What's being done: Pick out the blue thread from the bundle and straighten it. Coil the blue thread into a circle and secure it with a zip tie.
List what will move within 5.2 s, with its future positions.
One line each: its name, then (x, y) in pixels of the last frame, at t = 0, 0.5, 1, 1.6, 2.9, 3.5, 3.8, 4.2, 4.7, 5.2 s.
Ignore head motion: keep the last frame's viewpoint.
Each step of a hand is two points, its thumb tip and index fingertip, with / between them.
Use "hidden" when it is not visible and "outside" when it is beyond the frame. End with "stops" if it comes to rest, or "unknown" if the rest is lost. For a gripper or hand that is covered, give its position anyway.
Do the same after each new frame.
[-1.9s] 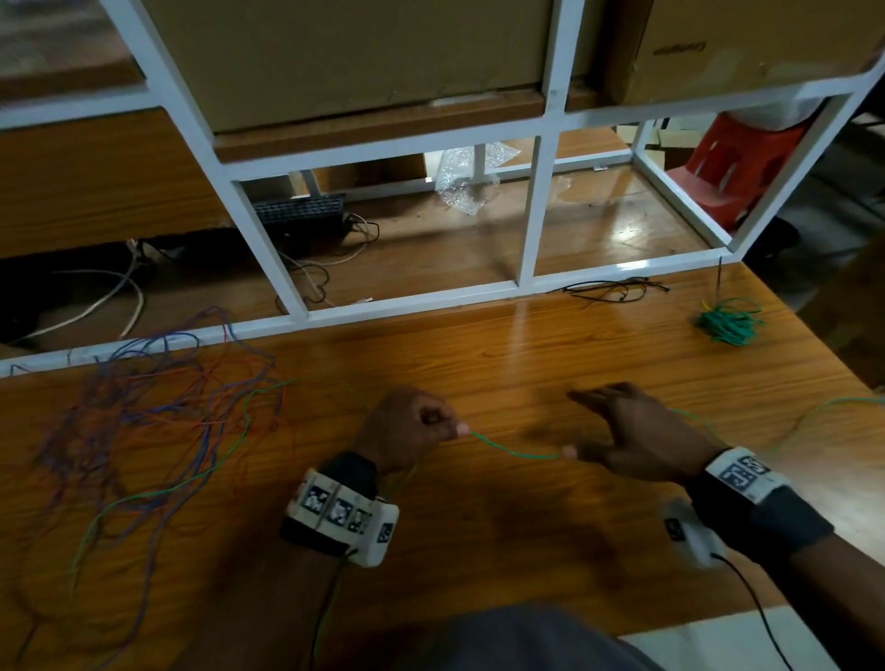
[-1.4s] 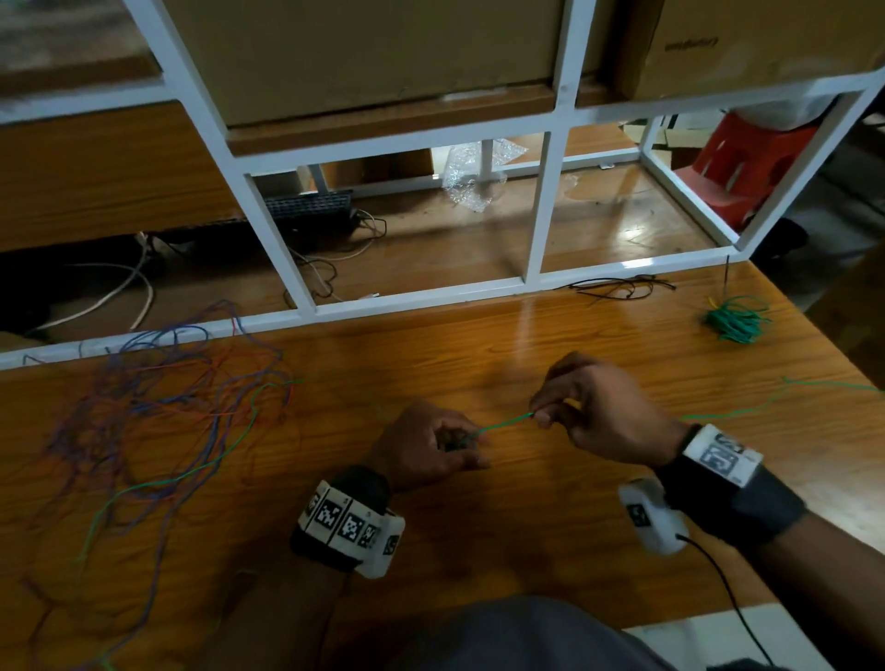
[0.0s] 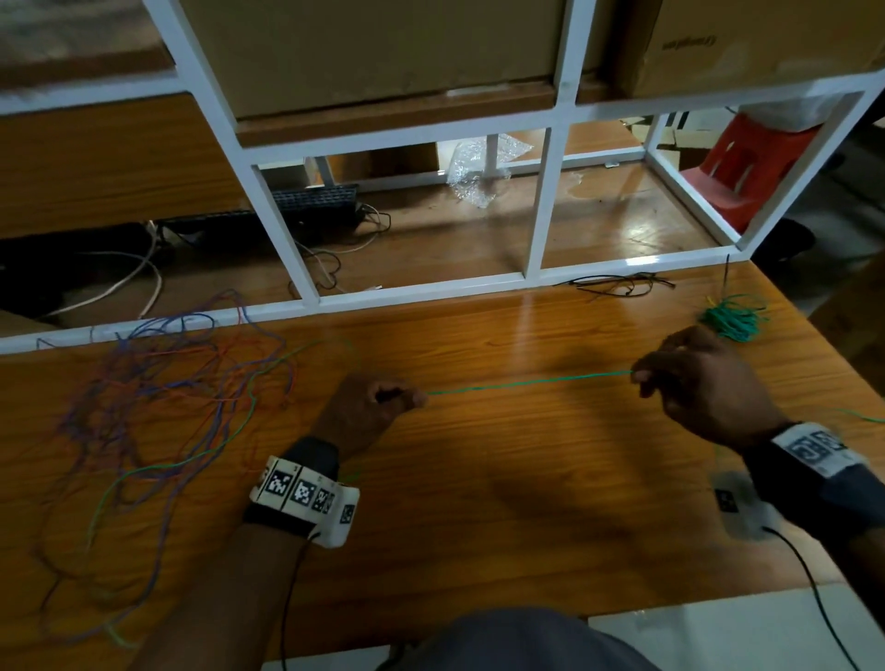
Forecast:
long green wire: (532, 380) (493, 403) (502, 363) (463, 431) (493, 349) (443, 355) (457, 331) (449, 399) (480, 358) (461, 414)
left hand: (422, 394)/(425, 400) (483, 397)/(478, 407) (364, 374)/(373, 376) (447, 371)/(450, 381) (396, 368)/(400, 373) (401, 367)/(405, 358) (338, 364)/(341, 368) (368, 359)/(370, 355) (367, 364)/(366, 362) (417, 370)/(421, 367)
right hand: (663, 395)/(641, 385) (507, 415)/(499, 430) (642, 377)/(618, 368) (463, 389)/(455, 365) (581, 345)/(567, 355) (485, 351)/(473, 360) (542, 321)/(526, 326) (442, 408)/(436, 377) (539, 361)/(535, 375) (456, 388)/(444, 399)

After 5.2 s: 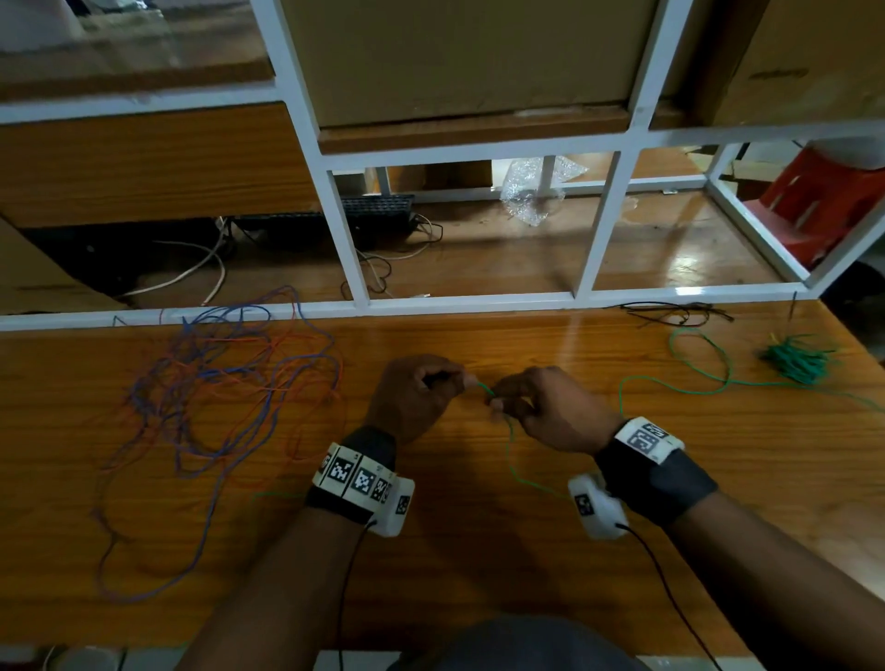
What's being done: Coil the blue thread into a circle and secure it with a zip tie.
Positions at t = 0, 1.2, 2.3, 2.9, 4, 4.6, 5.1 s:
long green wire: (509, 426) (583, 410) (595, 386) (600, 377) (669, 395) (618, 377) (622, 389)
left hand: (470, 378)/(473, 375) (454, 354)/(455, 353) (454, 388)/(457, 388) (447, 380)/(423, 341) (519, 422)/(525, 436) (505, 425)/(503, 429) (583, 408)/(596, 426)
right hand: (505, 400)/(493, 409) (427, 435)/(426, 452) (466, 432)/(454, 440) (501, 425)/(508, 444) (563, 350)/(526, 330) (527, 472)/(529, 485) (642, 361)/(611, 335)

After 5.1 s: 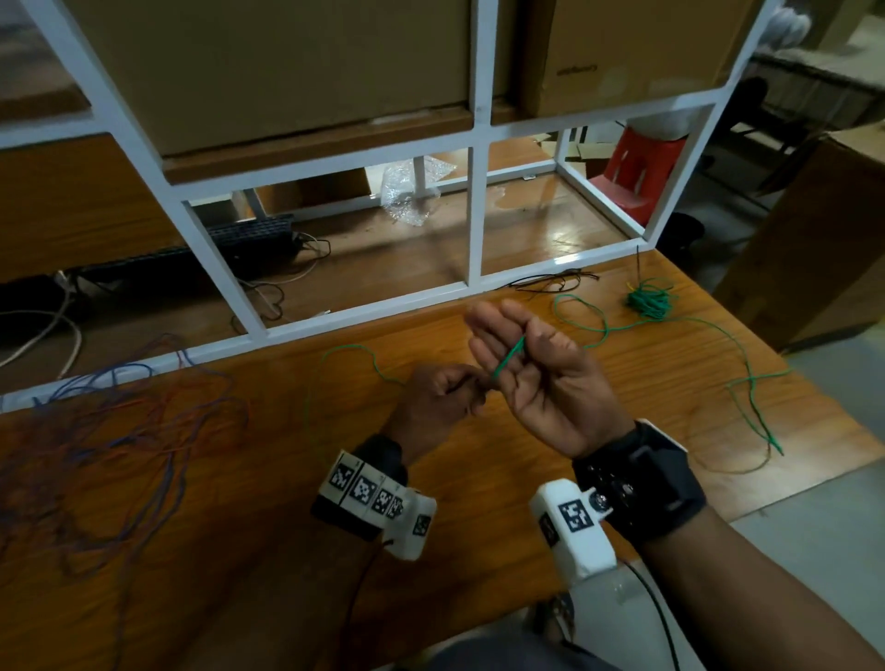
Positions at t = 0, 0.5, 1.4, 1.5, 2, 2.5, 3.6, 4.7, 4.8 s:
long green wire: (512, 356) (498, 381) (471, 301) (479, 303) (454, 387) (447, 355) (447, 391) (480, 310) (471, 319)
left hand: (486, 382)/(499, 394) (444, 419)/(440, 436) (458, 354)/(466, 373) (459, 365)/(461, 387) (406, 360)/(403, 359) (415, 322)/(423, 325) (398, 306)/(403, 312) (419, 376)/(428, 384) (432, 378)/(438, 389)
right hand: (520, 327)/(489, 310) (510, 354)/(492, 331) (481, 283)/(446, 268) (486, 282)/(460, 277) (445, 397)/(443, 424) (437, 322)/(420, 342) (428, 383)/(427, 414) (461, 316)/(450, 326) (453, 332)/(453, 346)

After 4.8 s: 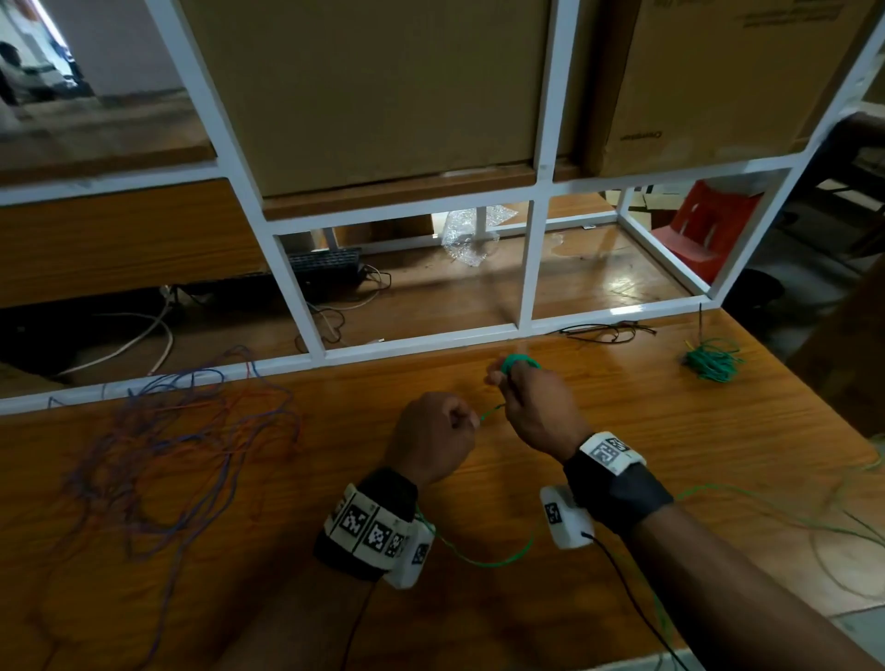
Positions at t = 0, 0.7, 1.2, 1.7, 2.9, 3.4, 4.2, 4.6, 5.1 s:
long green wire: (517, 362) (487, 430) (539, 321) (515, 385) (544, 362) (527, 422) (524, 405) (533, 335) (528, 370)
left hand: (473, 416)/(479, 428) (475, 357)/(471, 359) (517, 373)/(527, 389) (489, 377)/(488, 375) (480, 404)/(487, 401) (490, 380)/(498, 369) (499, 357)/(505, 347) (509, 377)/(518, 379) (490, 381)/(497, 372)
right hand: (499, 374)/(498, 387) (474, 413)/(466, 438) (560, 296)/(530, 290) (499, 390)/(510, 429) (526, 380)/(527, 388) (505, 414)/(509, 445) (511, 382)/(499, 401) (543, 302)/(517, 296) (509, 375)/(524, 408)

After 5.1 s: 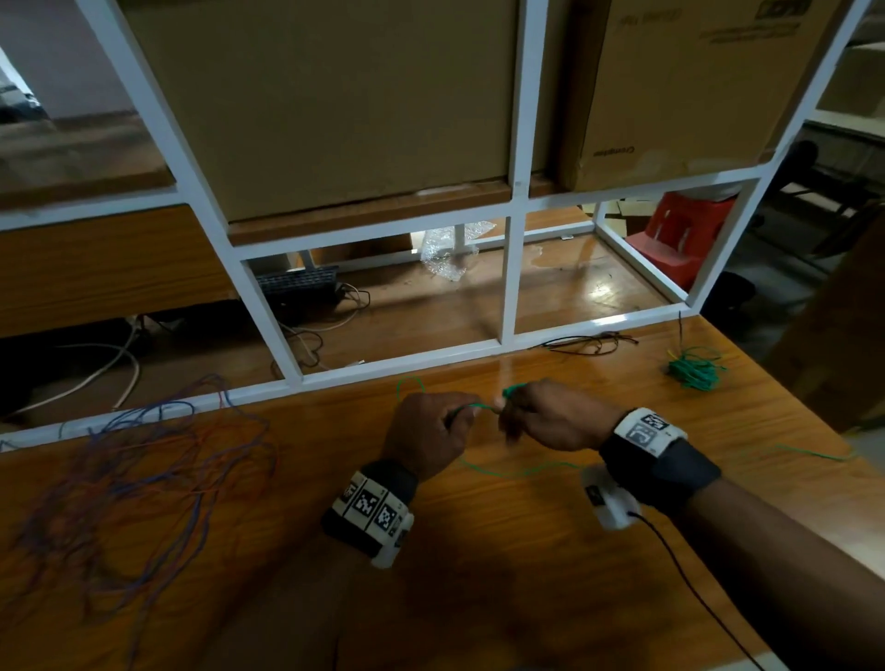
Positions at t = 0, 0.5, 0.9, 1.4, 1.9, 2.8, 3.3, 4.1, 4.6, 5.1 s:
long green wire: (512, 393) (522, 426) (532, 336) (524, 394) (562, 364) (522, 386) (540, 381) (558, 365) (536, 377) (522, 396)
left hand: (473, 406)/(480, 396) (491, 378)/(497, 368) (476, 409)/(480, 399) (463, 412)/(463, 411) (399, 424)/(396, 426) (488, 408)/(501, 411) (467, 397)/(485, 409) (447, 367)/(445, 362) (430, 326)/(432, 323) (447, 359)/(452, 357)
right hand: (492, 399)/(509, 432) (495, 398)/(494, 432) (558, 299)/(530, 300) (525, 424)/(531, 428) (557, 391)/(560, 400) (509, 408)/(516, 416) (514, 404)/(533, 413) (529, 389)/(559, 397) (518, 396)/(519, 418) (517, 372)/(513, 390)

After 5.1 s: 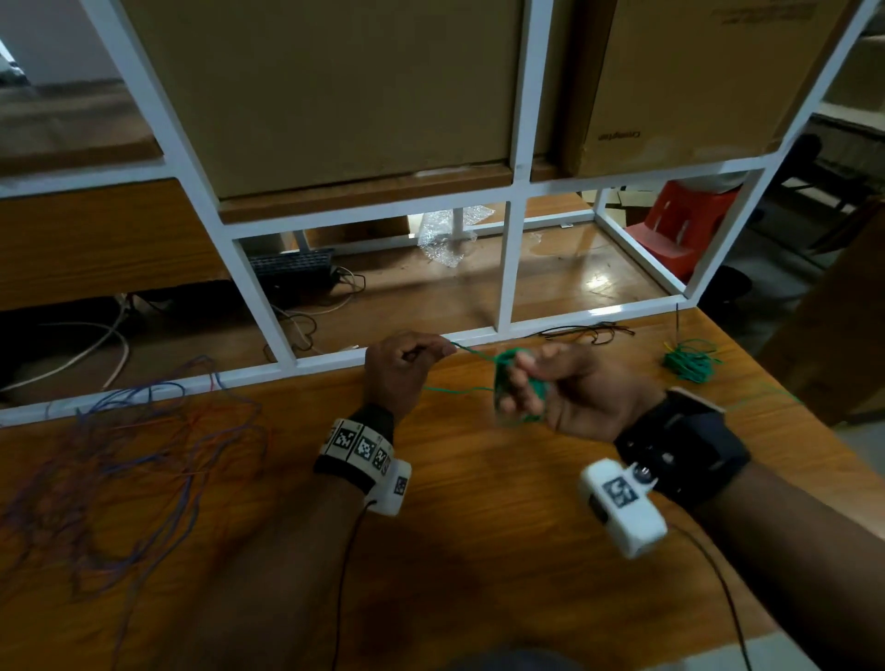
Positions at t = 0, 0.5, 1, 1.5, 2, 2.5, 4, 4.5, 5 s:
long green wire: (519, 385) (523, 322) (493, 345) (486, 402) (515, 400) (501, 408) (491, 379) (471, 365) (509, 326)
left hand: (443, 345)/(448, 344) (451, 351)/(461, 356) (471, 396)/(479, 415) (447, 394)/(447, 399) (432, 393)/(431, 380) (414, 356)/(420, 360) (425, 363)/(421, 376) (438, 354)/(448, 348) (445, 383)/(458, 392)
right hand: (514, 360)/(510, 378) (524, 276)/(501, 282) (483, 366)/(474, 369) (479, 423)/(487, 442) (497, 402)/(502, 422) (505, 366)/(465, 407) (482, 407)/(486, 399) (469, 350)/(440, 352) (499, 332)/(482, 323)

